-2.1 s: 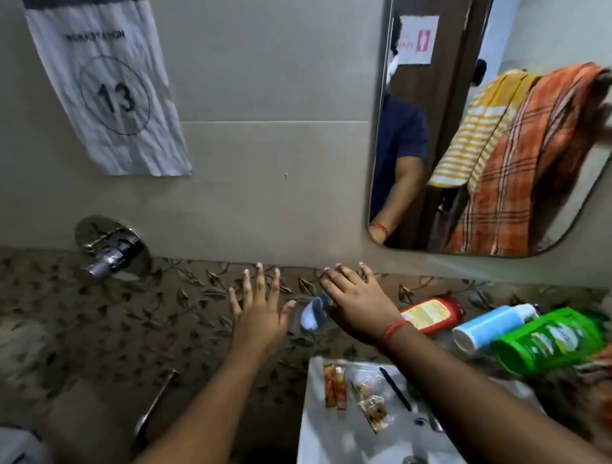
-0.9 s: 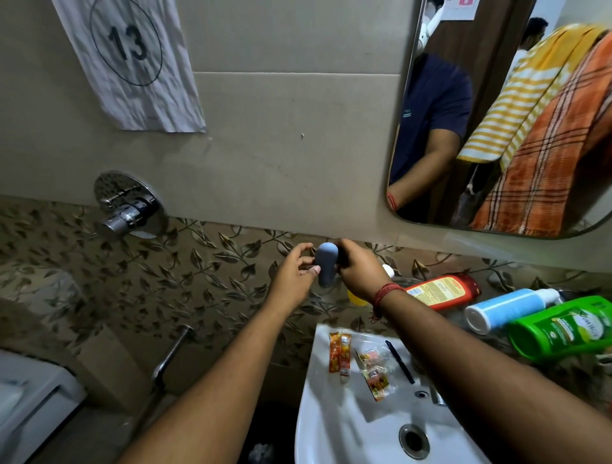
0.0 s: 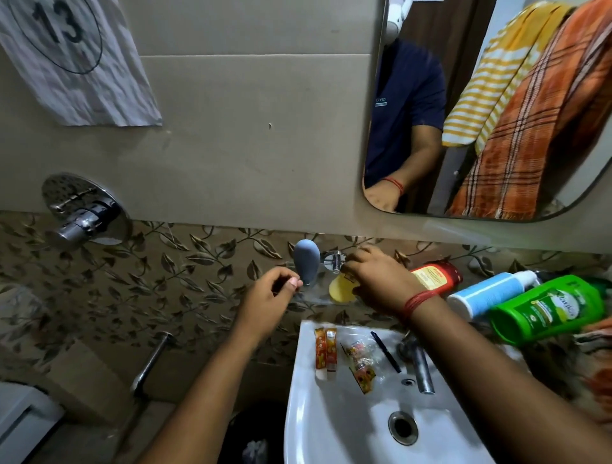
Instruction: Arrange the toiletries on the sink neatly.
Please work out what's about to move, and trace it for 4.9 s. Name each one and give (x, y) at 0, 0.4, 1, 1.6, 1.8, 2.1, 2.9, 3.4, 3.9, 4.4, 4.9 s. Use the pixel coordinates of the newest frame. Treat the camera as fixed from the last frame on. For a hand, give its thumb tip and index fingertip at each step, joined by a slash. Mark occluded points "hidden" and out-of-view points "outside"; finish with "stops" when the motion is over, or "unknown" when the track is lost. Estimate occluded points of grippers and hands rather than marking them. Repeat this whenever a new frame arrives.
small yellow squeeze bottle: (344, 287) (354, 276) (369, 258) (366, 262) stops
red shampoo bottle: (428, 280) (428, 280) (428, 280) (428, 280) (428, 280) (415, 285) (417, 284) (443, 250) stops
light blue pump bottle: (490, 294) (490, 294) (490, 294) (490, 294) (490, 294) (490, 294) (490, 294) (490, 294) (490, 294) (489, 292) (492, 281)
left hand: (294, 280)/(301, 282) (339, 290)/(340, 282) (365, 277)/(350, 243) (363, 282)/(352, 246) (361, 281)/(343, 245) (378, 298)/(380, 284) (384, 314)/(389, 284) (419, 278)/(436, 261) (424, 275)/(428, 260) (459, 310)/(464, 291) (473, 307)/(483, 282)
right hand: (353, 287)/(339, 261) (349, 290)/(330, 271) (374, 262)/(371, 246) (371, 267)/(368, 245) (382, 262)/(380, 233) (405, 303)/(406, 293) (392, 320)/(396, 302) (446, 281)/(444, 258) (436, 278)/(440, 254) (478, 310)/(476, 301) (487, 314)/(471, 299)

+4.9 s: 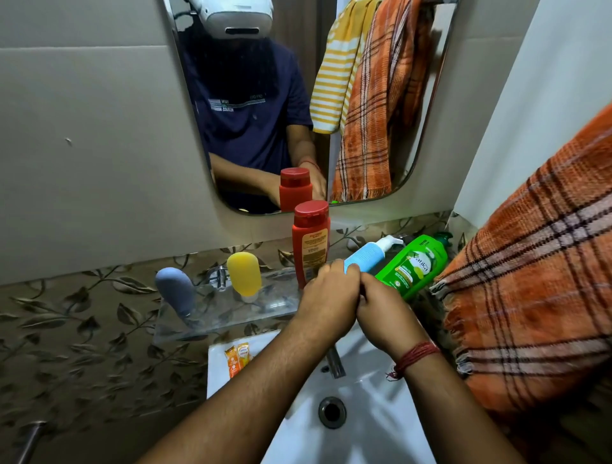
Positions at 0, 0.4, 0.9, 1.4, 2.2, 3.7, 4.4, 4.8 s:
light blue pump bottle: (367, 257) (371, 259) (367, 264) (371, 264) (380, 233) stops
left hand: (351, 290)/(355, 263) (353, 285)/(361, 268) (350, 299)/(354, 277) (357, 292)/(358, 281) (389, 277)/(355, 229) (362, 276)/(357, 256) (310, 287)/(303, 247) (298, 289)/(284, 258)
right hand: (361, 293)/(347, 282) (362, 292)/(356, 277) (359, 296)/(359, 281) (358, 292)/(360, 275) (369, 267)/(377, 230) (389, 240)/(401, 223) (312, 275)/(313, 253) (325, 271)/(336, 241)

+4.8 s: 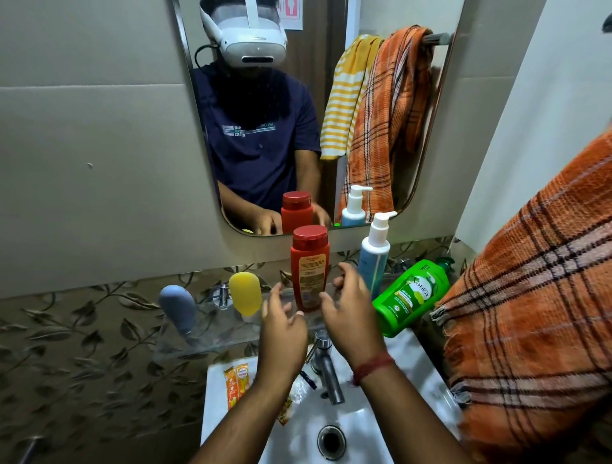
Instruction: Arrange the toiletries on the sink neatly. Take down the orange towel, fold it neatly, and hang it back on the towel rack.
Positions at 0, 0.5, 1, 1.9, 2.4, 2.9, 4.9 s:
green pump bottle: (412, 296) (414, 290) (438, 279) (439, 244) stops
orange plaid towel: (540, 301) (540, 301) (540, 301) (540, 301) (540, 301) (540, 301) outside
left hand: (298, 310)/(285, 279) (393, 319)/(379, 292) (402, 315)/(402, 290) (439, 303)/(406, 262) (436, 304)/(422, 276) (603, 163)/(579, 144) unknown
right hand: (325, 293)/(337, 264) (412, 292)/(410, 304) (412, 315)/(426, 296) (432, 280)/(441, 250) (437, 306)/(436, 298) outside unknown

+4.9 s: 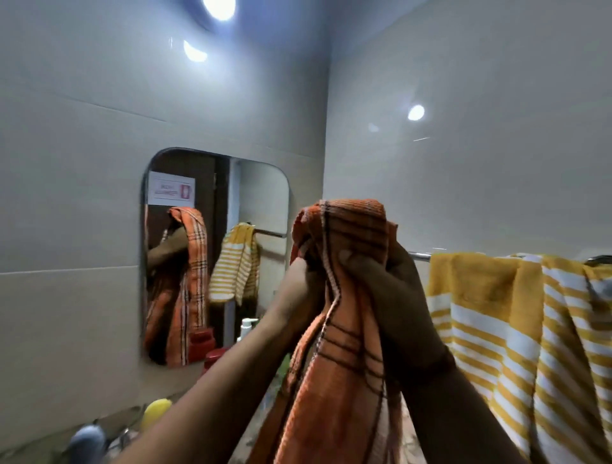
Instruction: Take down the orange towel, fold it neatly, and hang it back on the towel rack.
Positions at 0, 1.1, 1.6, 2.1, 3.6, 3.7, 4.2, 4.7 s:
orange plaid towel: (337, 335) outside outside outside outside outside outside outside
left hand: (333, 255)/(344, 263) outside outside outside outside outside outside outside
right hand: (340, 254)/(332, 234) outside (387, 447)/(393, 459) outside outside outside outside (225, 432)/(230, 443)

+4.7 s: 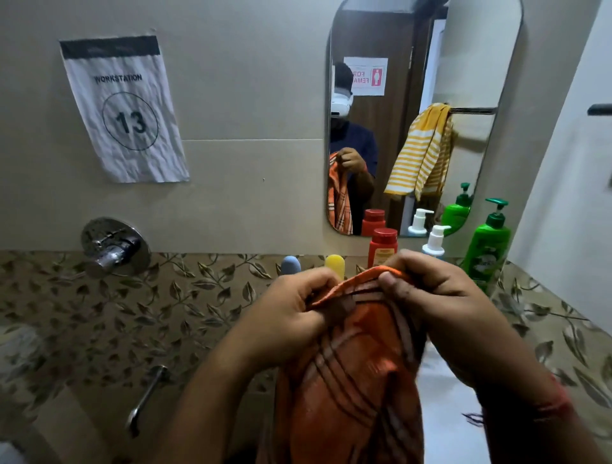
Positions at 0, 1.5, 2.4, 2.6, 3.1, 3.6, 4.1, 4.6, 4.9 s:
orange plaid towel: (351, 373) (338, 346) (302, 328) (323, 337) (304, 329) (325, 356) (291, 337) (319, 357) (301, 336)
left hand: (348, 299)/(350, 302) (338, 257)/(331, 263) (221, 215)/(223, 216) (260, 231)/(257, 232) (272, 226)/(279, 244) (341, 281)/(351, 255) (199, 226)/(215, 234) (316, 277)/(320, 293) (215, 228)/(229, 239)
right hand: (374, 277)/(379, 290) (335, 278)/(342, 292) (370, 286)/(375, 303) (365, 271)/(375, 294) (322, 273)/(329, 289) (310, 250)/(316, 278) (331, 283)/(341, 305) (311, 265)/(320, 295) (361, 273)/(369, 297)

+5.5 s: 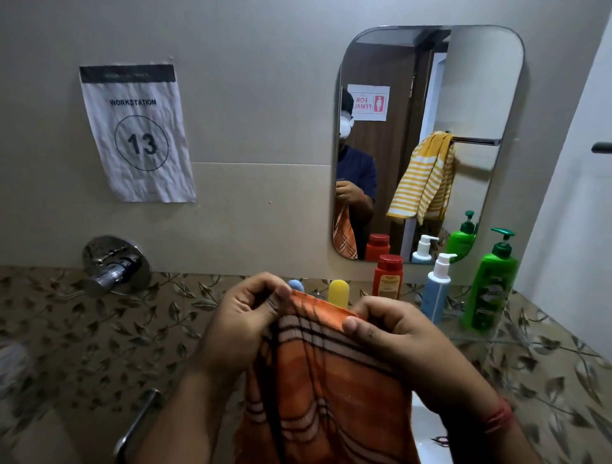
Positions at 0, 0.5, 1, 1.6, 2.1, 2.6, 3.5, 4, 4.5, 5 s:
orange plaid towel: (325, 387) (325, 413) (345, 422) (337, 391) (366, 444) (353, 459) (308, 457) (312, 453) (322, 425) (313, 432)
left hand: (298, 284)/(294, 302) (331, 314)/(346, 301) (346, 334)/(356, 345) (237, 269)/(244, 278) (365, 341)/(371, 342) (335, 346)/(355, 348) (327, 312)/(327, 317) (334, 312)/(323, 306) (313, 326)/(321, 336) (318, 306)/(332, 330)
right hand: (342, 322)/(351, 341) (336, 341)/(353, 344) (354, 347)/(373, 346) (425, 352)/(426, 348) (361, 354)/(367, 342) (367, 375)/(381, 390) (336, 351)/(326, 341) (314, 346)/(317, 360) (335, 325)/(339, 342) (316, 344)/(313, 339)

